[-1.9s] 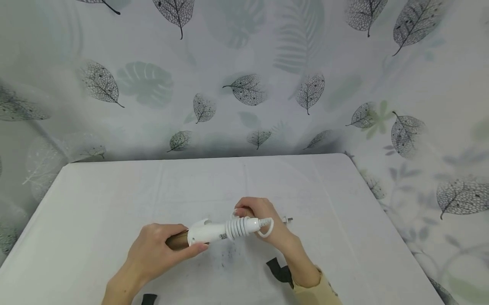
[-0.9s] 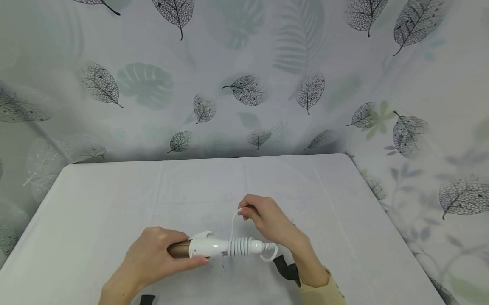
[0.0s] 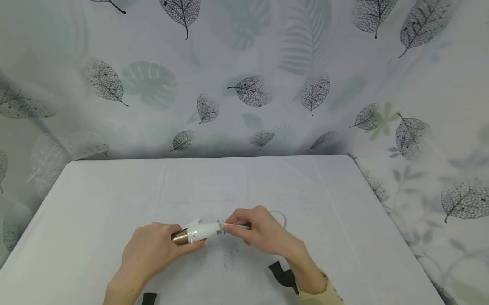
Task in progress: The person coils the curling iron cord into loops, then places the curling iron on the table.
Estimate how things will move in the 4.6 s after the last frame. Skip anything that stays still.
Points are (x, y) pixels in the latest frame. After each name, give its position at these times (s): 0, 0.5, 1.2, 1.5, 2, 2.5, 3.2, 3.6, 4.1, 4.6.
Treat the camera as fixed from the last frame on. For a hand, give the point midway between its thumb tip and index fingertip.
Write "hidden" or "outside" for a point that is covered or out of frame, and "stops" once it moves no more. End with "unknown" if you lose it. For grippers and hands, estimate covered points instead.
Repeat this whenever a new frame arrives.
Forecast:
white and gold curling iron with cord: (205, 230) (195, 217) (188, 205) (198, 212) (211, 230) (215, 246) (210, 242) (204, 231) (195, 215) (189, 205)
left hand: (192, 247) (183, 236) (180, 224) (190, 230) (200, 246) (199, 259) (197, 255) (193, 245) (185, 235) (182, 227)
right hand: (227, 232) (221, 228) (231, 220) (234, 222) (238, 217) (240, 217) (235, 226) (227, 234) (221, 225) (221, 222)

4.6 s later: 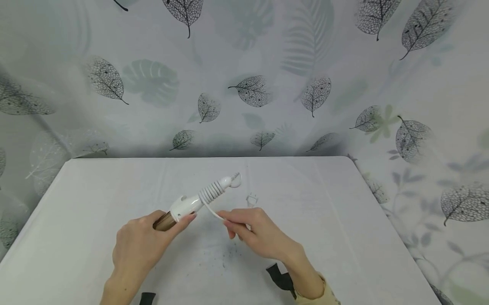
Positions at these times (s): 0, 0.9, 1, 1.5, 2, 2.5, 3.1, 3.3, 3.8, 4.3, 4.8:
white and gold curling iron with cord: (189, 205) (202, 218) (205, 220) (212, 242) (215, 248) (215, 249) (214, 246) (213, 243) (212, 241) (207, 227) (203, 216)
left hand: (182, 226) (194, 233) (195, 236) (201, 253) (199, 261) (197, 262) (197, 261) (199, 258) (199, 256) (195, 245) (190, 235)
right hand: (222, 222) (234, 225) (237, 221) (232, 225) (235, 227) (237, 224) (236, 226) (234, 224) (233, 222) (231, 218) (224, 230)

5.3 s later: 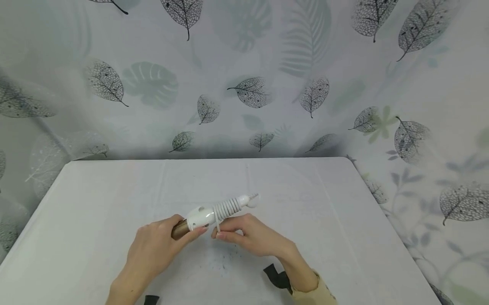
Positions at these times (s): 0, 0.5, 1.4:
white and gold curling iron with cord: (206, 216) (215, 237) (222, 246)
left hand: (196, 232) (203, 246) (207, 255)
right hand: (218, 240) (232, 236) (235, 227)

